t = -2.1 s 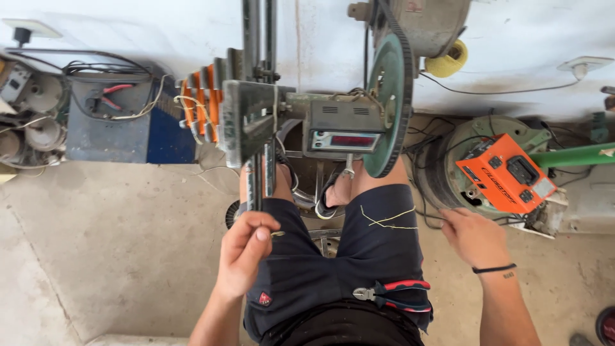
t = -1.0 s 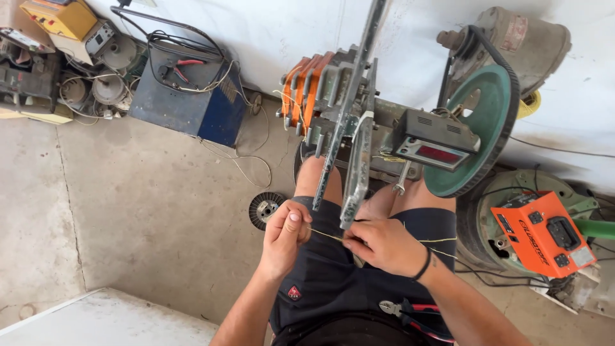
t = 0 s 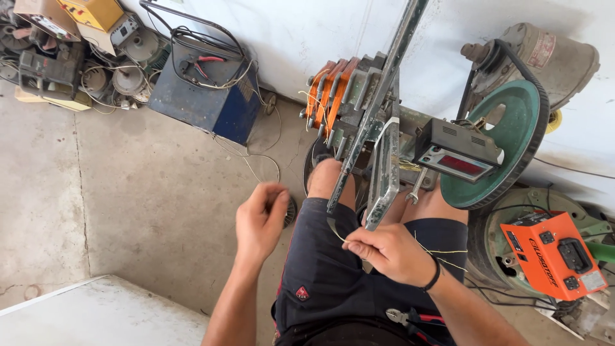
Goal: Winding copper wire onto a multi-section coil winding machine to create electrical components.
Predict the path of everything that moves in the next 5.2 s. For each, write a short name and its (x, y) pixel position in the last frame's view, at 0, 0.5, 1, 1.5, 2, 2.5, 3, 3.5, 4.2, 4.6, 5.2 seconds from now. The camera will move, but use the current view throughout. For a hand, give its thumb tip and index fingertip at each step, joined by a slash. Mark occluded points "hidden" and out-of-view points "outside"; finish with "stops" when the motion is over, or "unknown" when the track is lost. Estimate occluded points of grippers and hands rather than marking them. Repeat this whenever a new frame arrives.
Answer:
short yellow tie string: (339, 236) (344, 240) (342, 230) (339, 210) (316, 120) (321, 112) (321, 113) (331, 115) (347, 116) (339, 106) (326, 108)
left hand: (283, 196)/(285, 195) (321, 116)/(319, 103) (306, 134)/(312, 123) (336, 212)/(340, 205) (303, 114)/(302, 115) (312, 100)/(313, 99) (313, 103)/(312, 103) (322, 111)/(327, 103) (336, 116)/(337, 113) (331, 118)/(335, 115) (325, 116)/(329, 111)
right hand: (351, 247)/(343, 246) (360, 250)/(353, 250) (356, 240)/(349, 237) (346, 216)/(348, 219) (357, 166)/(352, 160) (361, 161)/(354, 154) (375, 165)/(366, 161) (385, 170)/(374, 170) (359, 206)/(352, 210) (462, 299)/(433, 283) (331, 101)/(343, 97)

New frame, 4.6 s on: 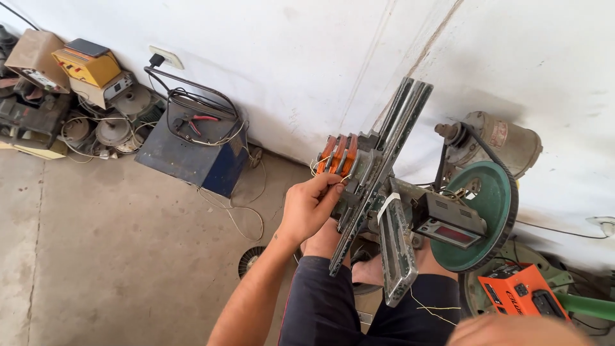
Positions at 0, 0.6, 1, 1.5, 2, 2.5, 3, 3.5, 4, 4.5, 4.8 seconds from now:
short yellow tie string: (345, 178) (332, 182) (324, 193) (335, 187) (328, 189) (333, 188) (323, 184) (332, 186) (331, 181) (331, 188) (329, 189)
left hand: (338, 188)/(342, 185) (335, 187)/(338, 183) (305, 212)/(303, 211) (320, 188)/(334, 191) (344, 195)/(344, 193) (331, 195)/(332, 188) (328, 198)/(333, 192) (334, 204)/(341, 204) (329, 200)/(330, 202) (339, 190)/(330, 188) (338, 193)/(337, 189)
right hand: outside (342, 176)/(352, 173) (347, 183)/(361, 177) (345, 187)/(361, 179) (330, 187)/(332, 182) (340, 186)/(351, 182) (334, 183)/(344, 180) (341, 178)/(351, 176) (336, 166)/(346, 164) (335, 199)/(348, 185) (329, 199)/(342, 186)

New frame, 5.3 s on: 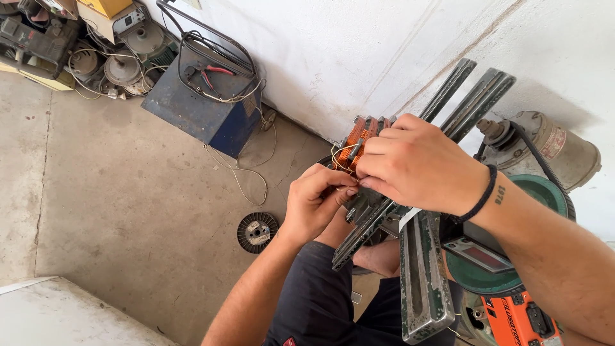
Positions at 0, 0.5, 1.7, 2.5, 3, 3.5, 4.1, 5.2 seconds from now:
metal winding form with copper coils: (384, 183) (384, 183) (384, 183) (379, 186) (384, 163) (364, 159) (382, 177) (387, 173)
short yellow tie string: (444, 324) (444, 324) (444, 324) (444, 324) (444, 324) (444, 324) (421, 302) (305, 280)
left hand: (353, 188)/(353, 185) (342, 182)/(351, 188) (353, 197)/(361, 197) (353, 214)/(360, 209) (331, 256)/(340, 276) (318, 252)/(334, 268) (378, 308)/(378, 321) (273, 263)/(272, 266)
right hand: (361, 180)/(374, 176) (356, 175)/(368, 174) (357, 172)/(376, 173) (347, 149)/(354, 143) (575, 307)/(583, 300) (463, 321)/(464, 310) (422, 301)/(420, 303) (344, 291)/(344, 294)

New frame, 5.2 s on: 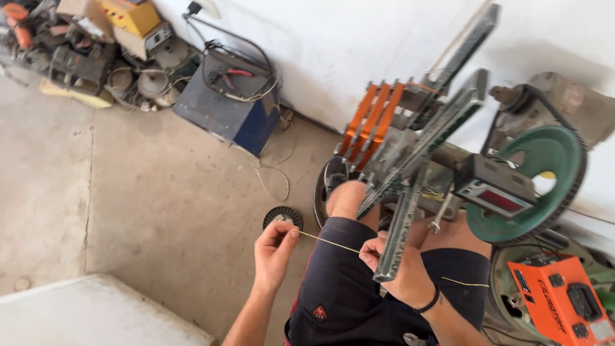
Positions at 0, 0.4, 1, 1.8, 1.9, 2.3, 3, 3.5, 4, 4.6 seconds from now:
short yellow tie string: (329, 242) (337, 244) (325, 140) (322, 142) (325, 144) (340, 155) (340, 153) (335, 152) (335, 155) (327, 157)
left hand: (298, 231)/(297, 234) (341, 249)/(347, 231) (318, 145)/(322, 143) (340, 133)/(344, 149) (342, 131)/(347, 147) (325, 153)/(333, 152) (332, 159)/(333, 152) (325, 156)/(330, 153) (329, 159)/(333, 158) (337, 176)/(343, 165)
right hand: (367, 254)/(367, 257) (344, 245)/(347, 248) (409, 254)/(407, 251) (336, 143)/(340, 154) (336, 145)/(344, 160) (349, 166)/(366, 183) (356, 155)/(364, 176) (351, 155)/(363, 178) (347, 160)/(361, 180) (326, 171)/(350, 179)

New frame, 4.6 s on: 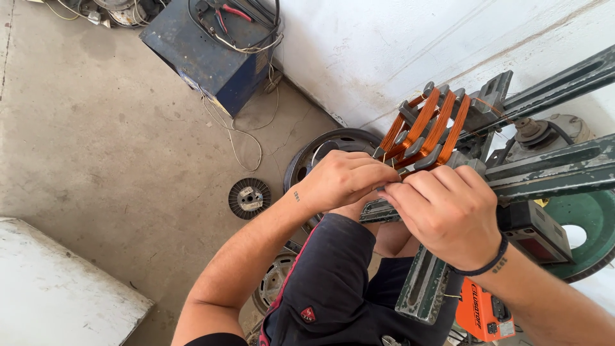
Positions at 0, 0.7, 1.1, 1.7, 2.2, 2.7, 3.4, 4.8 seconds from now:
short yellow tie string: (386, 168) (379, 168) (379, 167) (371, 164) (387, 169) (395, 166) (391, 163) (380, 160)
left hand: (388, 192)/(392, 176) (369, 168)/(376, 169) (371, 166)/(376, 167) (369, 171)/(370, 169) (375, 166)/(378, 168) (373, 153)/(370, 154) (377, 171)/(389, 172) (368, 170)/(372, 172)
right hand: (380, 184)/(407, 200) (389, 158)/(402, 171) (385, 165)/(404, 180) (391, 149)/(382, 154) (416, 181)/(415, 199) (435, 182)/(429, 215) (386, 181)/(401, 195) (383, 151)/(403, 171)

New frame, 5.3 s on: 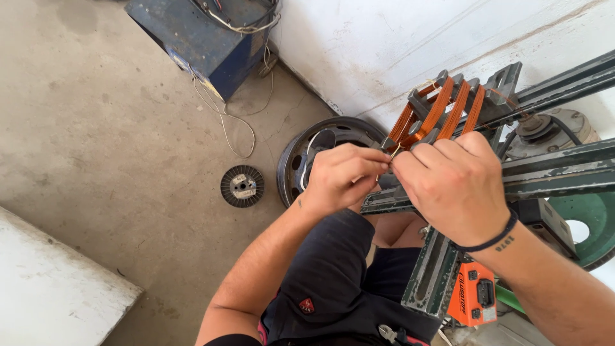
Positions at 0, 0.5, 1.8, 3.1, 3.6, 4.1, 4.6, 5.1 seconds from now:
short yellow tie string: (395, 153) (400, 147) (329, 132) stops
short yellow tie string: hidden hidden (458, 300) (439, 269) (454, 267) (452, 277) (455, 277) (458, 279)
left hand: (378, 170)/(386, 170) (374, 140)/(369, 136) (438, 296)/(442, 287) (418, 246)/(424, 245) (433, 264)/(445, 256) (432, 272)/(436, 270) stops
right hand: (402, 149)/(420, 179) (443, 159)/(450, 192) (454, 299)/(456, 293) (421, 289)/(425, 290) (438, 273)/(433, 281) (435, 277)/(435, 275) (441, 272)/(430, 278) (433, 282)/(439, 274)

